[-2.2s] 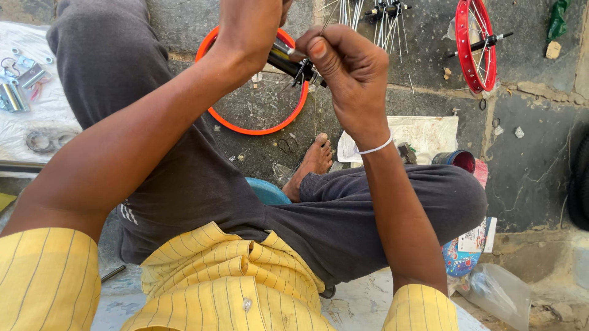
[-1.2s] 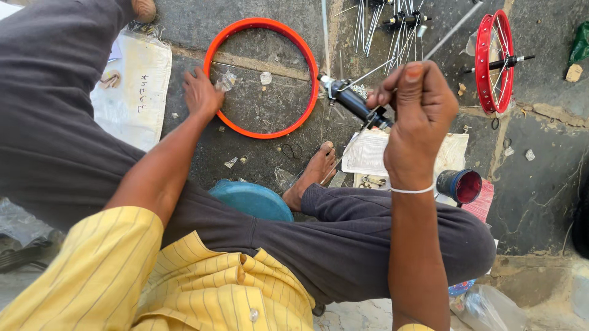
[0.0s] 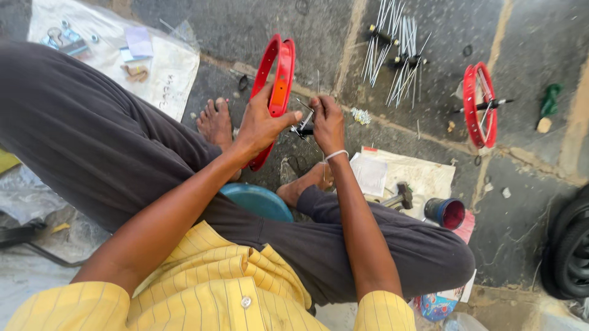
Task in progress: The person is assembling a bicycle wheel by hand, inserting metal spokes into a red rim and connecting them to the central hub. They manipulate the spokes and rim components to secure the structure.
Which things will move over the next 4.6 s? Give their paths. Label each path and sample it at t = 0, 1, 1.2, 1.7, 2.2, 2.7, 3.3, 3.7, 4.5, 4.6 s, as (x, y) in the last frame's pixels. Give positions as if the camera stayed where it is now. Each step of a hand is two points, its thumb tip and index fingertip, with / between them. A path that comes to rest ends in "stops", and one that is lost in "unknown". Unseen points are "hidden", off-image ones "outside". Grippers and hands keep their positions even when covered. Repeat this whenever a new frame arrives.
red wheel rim: (271, 97) (278, 105) (281, 106) (282, 105) (283, 102) (283, 89) (296, 87) (294, 101) stops
black hub with spokes: (305, 131) hidden hidden hidden hidden hidden (285, 129) (294, 125) (299, 121) (303, 120)
left hand: (298, 114)/(284, 91) (286, 137)/(284, 110) (287, 144)/(286, 112) (284, 145)/(284, 114) (285, 122)/(276, 107) (291, 118)/(289, 105) (281, 117)/(283, 108) (287, 123)/(296, 120) (294, 121)/(302, 117) (297, 125)/(305, 124)
right hand: (314, 99)/(313, 109) (281, 102)/(276, 105) (281, 103)/(276, 105) (283, 104)/(279, 105) (283, 101)/(276, 100) (282, 106)/(276, 98) (288, 101)/(285, 95) (296, 100)/(289, 96) (358, 120)/(363, 123) (358, 120)/(360, 122)

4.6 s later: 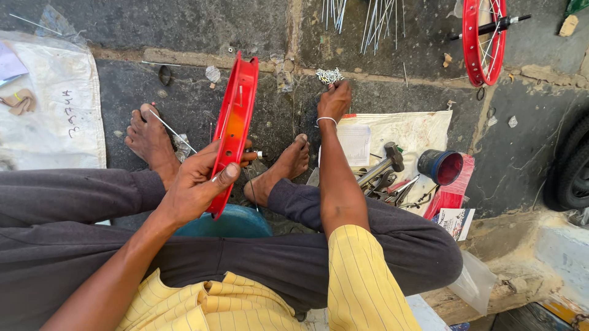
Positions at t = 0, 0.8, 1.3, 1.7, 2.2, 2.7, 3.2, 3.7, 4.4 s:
red wheel rim: (233, 131) (226, 148) (223, 155) (231, 156) (233, 156) (232, 153) (234, 152) (233, 140) (235, 128)
black hub with spokes: (247, 156) (204, 154) (199, 157) (204, 156) (206, 156) (205, 157) (205, 158) (203, 153) (205, 141)
small silver spoke nipple: hidden (266, 87) (263, 87) (266, 85) (270, 84) hidden hidden hidden (252, 74)
left hand: (238, 170)/(251, 156) (248, 170)/(259, 158) (249, 174)/(259, 163) (257, 180)/(263, 170) (255, 176)/(262, 164) (255, 174)/(261, 164) (252, 170)/(260, 159) (245, 164)/(251, 158) (249, 153)/(255, 144)
right hand: (333, 85)/(336, 88) (264, 94)/(255, 88) (258, 93)/(276, 97) (260, 90)/(296, 101) (257, 78)/(268, 70) (256, 91)/(284, 93) (250, 86)/(282, 90) (360, 66)/(365, 66) (333, 86)/(339, 90)

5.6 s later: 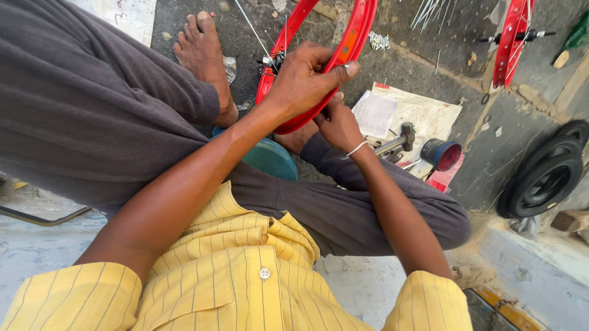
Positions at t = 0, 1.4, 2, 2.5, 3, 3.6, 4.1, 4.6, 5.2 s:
red wheel rim: (315, 55) (365, 27) (363, 29) (346, 40) (325, 49) (323, 51) (326, 48) (333, 50) (338, 45)
black hub with spokes: (279, 63) (349, 30) (325, 40) (306, 44) (289, 59) (289, 62) (290, 61) (290, 53) (292, 51)
left hand: (354, 71)/(341, 71) (375, 49)/(363, 49) (369, 57)/(358, 61) (367, 54)/(350, 64) (365, 65)/(348, 67) (363, 67)/(340, 72) (367, 67)/(348, 69) (364, 54)/(344, 65) (365, 56)/(349, 64)
right hand: (316, 113)/(318, 107) (360, 81)/(364, 70) (386, 54)/(389, 57) (406, 11)/(406, 4) (368, 62)/(363, 47) (358, 70)/(370, 56) (369, 60)/(373, 47) (309, 128)/(301, 116) (273, 108)/(266, 95)

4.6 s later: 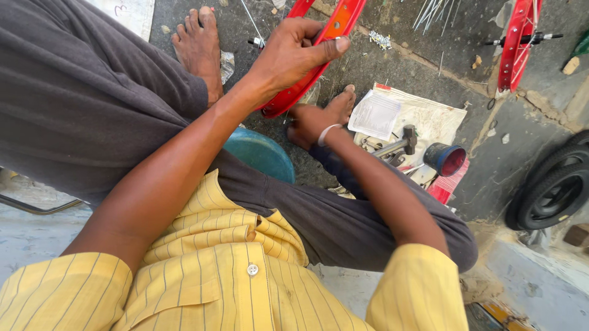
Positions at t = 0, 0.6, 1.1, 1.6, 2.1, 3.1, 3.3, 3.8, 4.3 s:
left hand: (346, 46)/(327, 59) (347, 48)/(332, 58) (350, 52)/(329, 65) (348, 50)/(329, 63) (346, 53)/(332, 63) (343, 59)/(327, 62) (345, 59)/(326, 64) (341, 59)/(326, 65) (341, 56)/(327, 61)
right hand: (297, 128)/(290, 116) (261, 107)/(253, 92) (342, 80)/(343, 78) (311, 110)/(315, 103) (345, 68)/(346, 68) (342, 55)/(334, 34) (340, 55)/(333, 34) (324, 67)/(341, 48) (330, 56)/(361, 64)

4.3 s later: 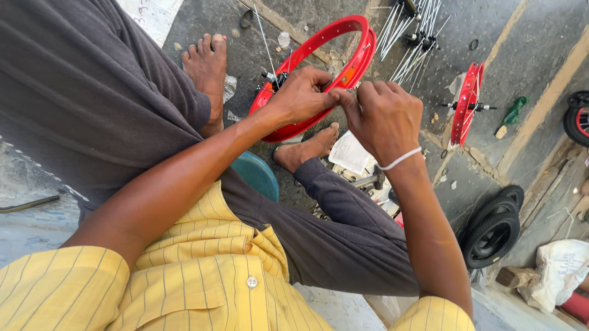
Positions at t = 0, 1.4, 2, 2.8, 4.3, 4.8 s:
red wheel rim: (313, 77) (414, 99) (387, 85) (497, 34) outside hidden
black hub with spokes: (279, 80) (383, 84) (427, 50) (516, 40) outside outside
left hand: (345, 95)/(331, 98) (458, 86)/(441, 71) outside (410, 182)/outside (516, 195)/outside (573, 237)/outside
right hand: (339, 94)/(364, 103) (346, 101)/(345, 100) (387, 77)/(369, 76) (403, 115)/(478, 49) outside (513, 76)/(544, 2)

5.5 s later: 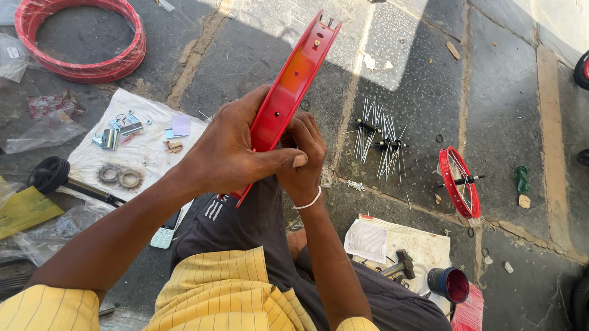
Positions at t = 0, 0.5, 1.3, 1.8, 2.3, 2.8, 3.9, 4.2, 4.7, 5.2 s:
red wheel rim: (283, 101) (276, 105) (270, 111) (273, 112) (270, 113) (268, 115) (255, 139) (292, 120) (284, 113) (279, 109)
black hub with spokes: (287, 108) (279, 118) (265, 117) (266, 115) (259, 113) (260, 113) (275, 119) (259, 112) stops
left hand: (303, 160)/(294, 104) (301, 148)/(285, 110) (289, 153)/(281, 108) (289, 161)/(283, 116) (293, 158)/(283, 106) (289, 159)/(279, 101) (264, 198)/(254, 139) (301, 180)/(289, 129) (313, 169)/(302, 131) (306, 168)/(296, 139)
right hand: (275, 131)/(278, 117) (285, 139)/(268, 128) (265, 153)/(257, 137) (278, 148)/(256, 135) (268, 153)/(255, 138) (262, 163)/(254, 142) (350, 203)/(355, 205) (364, 153)/(364, 155) (298, 137)/(296, 110) (299, 148)/(294, 132)

